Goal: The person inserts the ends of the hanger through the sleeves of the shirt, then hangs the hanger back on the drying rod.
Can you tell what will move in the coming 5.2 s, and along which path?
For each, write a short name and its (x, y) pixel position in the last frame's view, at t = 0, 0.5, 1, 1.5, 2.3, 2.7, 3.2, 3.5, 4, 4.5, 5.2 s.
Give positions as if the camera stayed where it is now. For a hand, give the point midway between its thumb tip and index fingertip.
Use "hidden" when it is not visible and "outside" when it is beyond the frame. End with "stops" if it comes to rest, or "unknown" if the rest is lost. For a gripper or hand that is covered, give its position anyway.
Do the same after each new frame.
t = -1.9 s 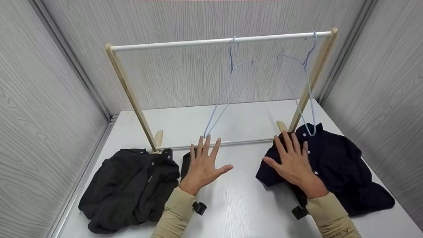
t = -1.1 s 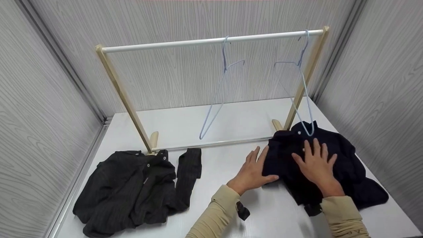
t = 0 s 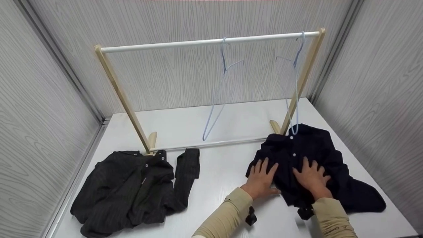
navy button-up shirt: (312, 165) (304, 168) (295, 170) (283, 172) (267, 173) (266, 176) stops
left hand: (275, 174) (268, 173) (257, 173) (242, 171) (224, 164) (226, 153) (233, 137) (236, 140) (237, 144) (234, 146) (227, 146)
right hand: (296, 159) (289, 162) (280, 165) (267, 167) (251, 166) (256, 154) (257, 129) (255, 133) (252, 143) (258, 143) (270, 137)

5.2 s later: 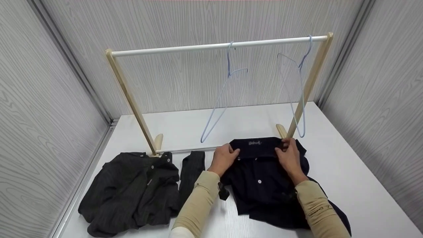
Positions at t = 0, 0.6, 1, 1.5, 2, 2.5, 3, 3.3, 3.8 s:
left hand: (233, 149) (229, 138) (228, 136) (229, 139) (231, 141) (232, 143) (232, 145) stops
right hand: (277, 141) (283, 139) (287, 137) (293, 141) (291, 147) (307, 143) (321, 116) (313, 105) (300, 109)

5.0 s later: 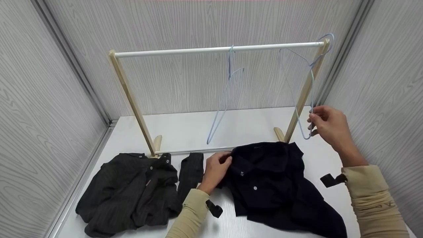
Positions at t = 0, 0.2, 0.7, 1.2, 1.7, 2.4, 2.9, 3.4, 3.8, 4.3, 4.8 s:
light blue wire hanger: (301, 85) (302, 84) (304, 89) (304, 97) (300, 116) (300, 134) (286, 142) (285, 144) (281, 146) (269, 147) (261, 147)
left hand: (230, 151) (229, 151) (229, 152) (229, 152) (229, 152) (228, 147) (233, 147) (234, 152) (235, 150) (246, 148) (254, 145)
right hand: (306, 112) (306, 113) (312, 122) (326, 129) (335, 129) (340, 131) (328, 135) (326, 136) (320, 140) (305, 140) (296, 144)

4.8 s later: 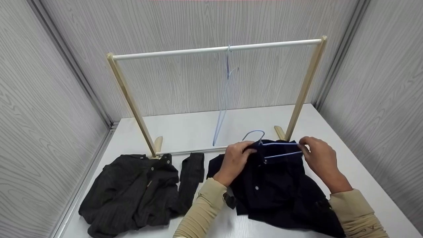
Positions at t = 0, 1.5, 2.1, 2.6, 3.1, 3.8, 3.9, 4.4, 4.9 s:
right hand: (296, 142) (297, 152) (284, 151) (293, 152) (306, 146) (311, 142) (310, 142) (291, 146) (278, 148)

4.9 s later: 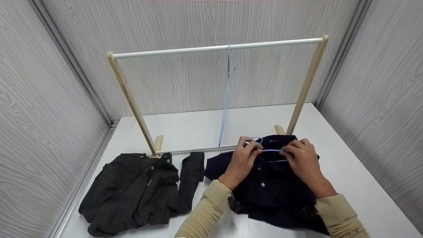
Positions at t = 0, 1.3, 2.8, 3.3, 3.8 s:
light blue wire hanger: (266, 151) (273, 146) (279, 139) (283, 134) (283, 131)
left hand: (259, 146) (245, 144) (227, 145) (211, 139) (201, 104)
right hand: (278, 148) (297, 146) (309, 144) (312, 141) (314, 139)

